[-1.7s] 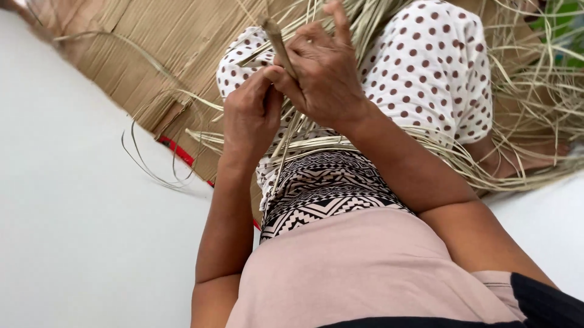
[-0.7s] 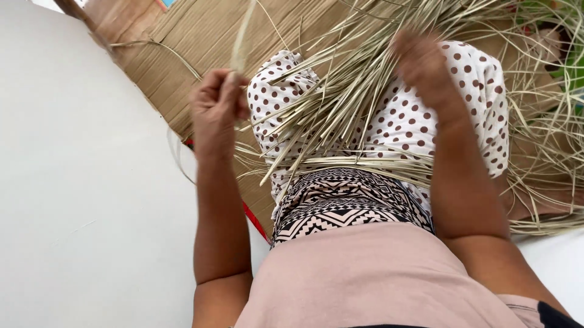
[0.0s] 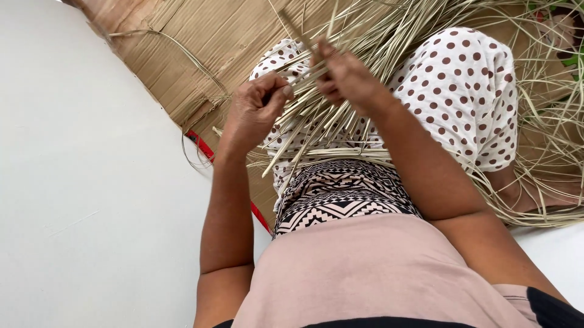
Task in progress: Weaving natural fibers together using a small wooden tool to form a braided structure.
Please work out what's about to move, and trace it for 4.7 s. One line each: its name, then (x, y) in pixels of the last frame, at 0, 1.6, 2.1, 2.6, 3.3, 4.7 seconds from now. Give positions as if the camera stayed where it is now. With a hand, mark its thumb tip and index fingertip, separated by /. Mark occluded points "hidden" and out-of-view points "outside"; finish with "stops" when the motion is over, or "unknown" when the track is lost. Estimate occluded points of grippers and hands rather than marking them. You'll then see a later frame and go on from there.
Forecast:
small flat wooden tool: (304, 40) outside hidden hidden (350, 54) (368, 90)
single flat pale fiber strip: (306, 77) outside (315, 11) (331, 41) (313, 64) (338, 88)
left hand: (289, 91)/(292, 96) outside (266, 63)/(267, 64) (304, 60)/(321, 79) (306, 66)/(311, 52) (326, 88)/(327, 102)
right hand: (323, 41)/(312, 72) (375, 18)/(367, 20) outside unknown

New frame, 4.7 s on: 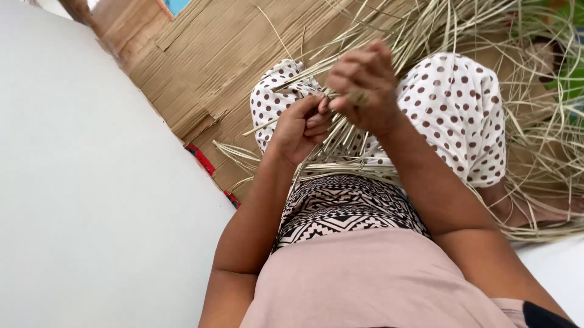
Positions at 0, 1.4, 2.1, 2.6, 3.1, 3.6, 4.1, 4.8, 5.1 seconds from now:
small flat wooden tool: (358, 98) (395, 29) (415, 27) (358, 51) (303, 74) (288, 62) (280, 74) (319, 114) (278, 70)
single flat pale fiber strip: (328, 97) (358, 57) (211, 85) (306, 42) (327, 63) (313, 64) (312, 79) (271, 54) (313, 56)
left hand: (318, 96)/(318, 110) (326, 110)/(334, 115) (165, 97)/(162, 93) (243, 81)/(235, 81) (279, 81)/(276, 77) (289, 82)/(274, 69) (258, 68)/(270, 66) (233, 61)/(243, 63) (277, 79)/(270, 70)
right hand: (330, 93)/(332, 85) outside outside outside/(575, 15) (297, 91)/(309, 97) (302, 63)/(286, 83) (296, 75)/(283, 90) (310, 88)/(301, 112) (293, 58)/(285, 98)

